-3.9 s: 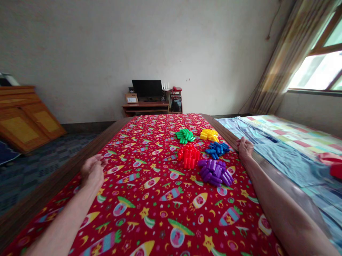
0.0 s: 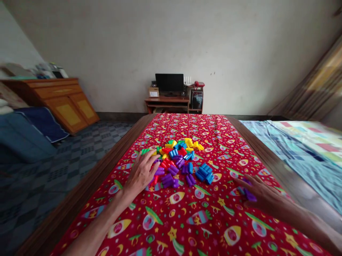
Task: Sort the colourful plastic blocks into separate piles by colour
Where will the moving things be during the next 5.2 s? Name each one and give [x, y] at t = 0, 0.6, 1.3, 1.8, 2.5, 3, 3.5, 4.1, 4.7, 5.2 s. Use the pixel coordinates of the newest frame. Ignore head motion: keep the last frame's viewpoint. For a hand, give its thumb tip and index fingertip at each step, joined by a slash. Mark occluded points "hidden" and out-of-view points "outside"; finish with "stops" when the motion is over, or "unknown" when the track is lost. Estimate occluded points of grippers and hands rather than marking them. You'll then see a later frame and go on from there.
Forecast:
heap of colourful plastic blocks: [175, 162] [166, 163] [159, 169] [160, 169] [163, 168] [159, 168] [157, 171] [163, 178] [169, 184] [180, 183]
left hand: [158, 162]/[161, 157] [175, 184]/[179, 175] [136, 157]/[140, 150] [149, 140]/[153, 142] [159, 198]/[167, 181] [139, 156]/[139, 146] [132, 155]/[130, 145] unknown
right hand: [241, 195]/[235, 178] [174, 169]/[169, 158] [162, 152]/[157, 151] [193, 191]/[187, 168] [188, 156]/[186, 150] [173, 132]/[172, 130] [155, 151]/[152, 152] [205, 145]/[201, 146] [210, 147]/[207, 148] [210, 147]/[207, 147]

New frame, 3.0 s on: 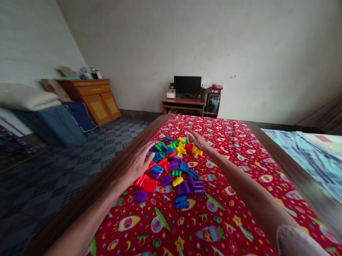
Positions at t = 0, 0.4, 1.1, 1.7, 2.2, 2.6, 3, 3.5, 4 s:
heap of colourful plastic blocks: [171, 169] [169, 172] [174, 179] [181, 187] [191, 188] [191, 188] [202, 193] [204, 175] [207, 172]
left hand: [154, 154]/[154, 144] [147, 152]/[147, 142] unknown
right hand: [189, 134]/[187, 131] [170, 152]/[166, 152] [221, 152]/[217, 152] [226, 154]/[222, 155] [227, 155]/[223, 154] [227, 153]/[223, 152] [227, 152]/[222, 153] [227, 150]/[222, 154] [229, 149]/[222, 151]

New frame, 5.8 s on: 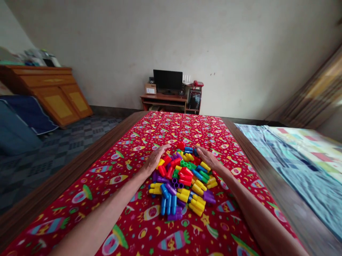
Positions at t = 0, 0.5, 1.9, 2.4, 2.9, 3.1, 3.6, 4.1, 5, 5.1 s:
blue plastic block: hidden hidden [184, 150] [184, 150] [184, 150] [184, 150] [181, 150] [210, 140] [227, 147] [227, 147]
left hand: [163, 149]/[171, 147] [166, 150]/[172, 150] [182, 160]/[181, 160] [181, 160]/[181, 160] [181, 160]/[180, 161] [181, 160]/[180, 161] [169, 150]/[167, 156] [164, 150]/[162, 157] [165, 151]/[165, 154] [166, 151]/[165, 155]
right hand: [196, 149]/[191, 147] [190, 162]/[186, 153] [233, 143]/[233, 147] [228, 143]/[224, 143] [242, 157]/[235, 153] [238, 153]/[231, 147] [184, 154]/[178, 151] [210, 143]/[209, 138] [197, 172]/[191, 170] [200, 167]/[192, 168]

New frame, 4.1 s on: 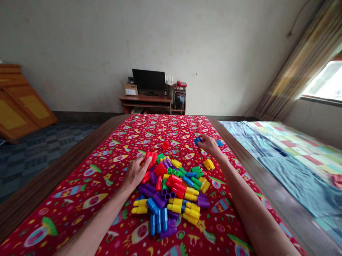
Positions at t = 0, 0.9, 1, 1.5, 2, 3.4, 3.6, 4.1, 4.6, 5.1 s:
blue plastic block: [198, 141] [215, 146] [215, 146] hidden hidden hidden hidden hidden hidden hidden
blue plastic block: [191, 175] [188, 174] [187, 174] [196, 152] [216, 146] hidden hidden hidden hidden hidden
blue plastic block: hidden hidden hidden [191, 169] [191, 169] [198, 144] [213, 147] stops
red plastic block: hidden hidden hidden hidden hidden [188, 161] [188, 161] [188, 161] [193, 147] [193, 151]
left hand: [151, 157]/[149, 165] [152, 158]/[152, 162] [153, 158]/[152, 162] [153, 158]/[152, 162] [153, 159]/[150, 166] [166, 166]/[166, 164] [163, 164]/[163, 160] [150, 157]/[153, 155] [149, 157]/[154, 161] [149, 157]/[154, 160]
right hand: [199, 144]/[197, 139] [188, 176]/[182, 175] [191, 171]/[183, 173] [198, 146]/[192, 146] [221, 140]/[217, 139] [199, 138]/[195, 137] [219, 139]/[214, 139] [199, 147]/[197, 149] [198, 149]/[196, 150] [198, 151]/[196, 154]

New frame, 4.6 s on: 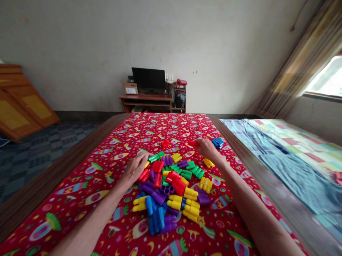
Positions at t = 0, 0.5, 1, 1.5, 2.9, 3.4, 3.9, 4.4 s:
red plastic block: [166, 144] [166, 144] [166, 144] [182, 141] hidden [187, 144] stops
red plastic block: [157, 166] [157, 166] [157, 166] [157, 166] [187, 147] [193, 148] [193, 148] hidden
red plastic block: [174, 178] [174, 178] [174, 178] [174, 178] [174, 178] [178, 177] [178, 173] [198, 145]
right hand: [197, 146]/[196, 147] [197, 149]/[196, 151] [181, 142]/[179, 143] [183, 140]/[181, 142] [185, 147]/[179, 147] [174, 171]/[163, 168] [182, 170]/[180, 170] [201, 142]/[201, 146]

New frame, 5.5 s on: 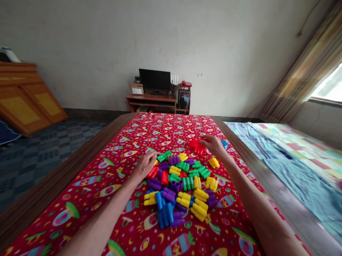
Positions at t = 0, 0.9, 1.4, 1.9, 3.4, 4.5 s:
red plastic block: [183, 175] hidden hidden [177, 163] hidden hidden
red plastic block: [165, 178] [165, 178] [165, 178] [165, 178] [176, 164] [204, 148]
left hand: [157, 155]/[161, 156] [156, 155]/[162, 157] [157, 155]/[161, 157] [173, 166]/[173, 166] [163, 165]/[165, 156] [163, 154]/[161, 147]
right hand: [200, 141]/[199, 139] [183, 179]/[177, 173] [180, 178]/[180, 170] [181, 165]/[178, 165] [173, 166]/[171, 169] [210, 149]/[206, 148]

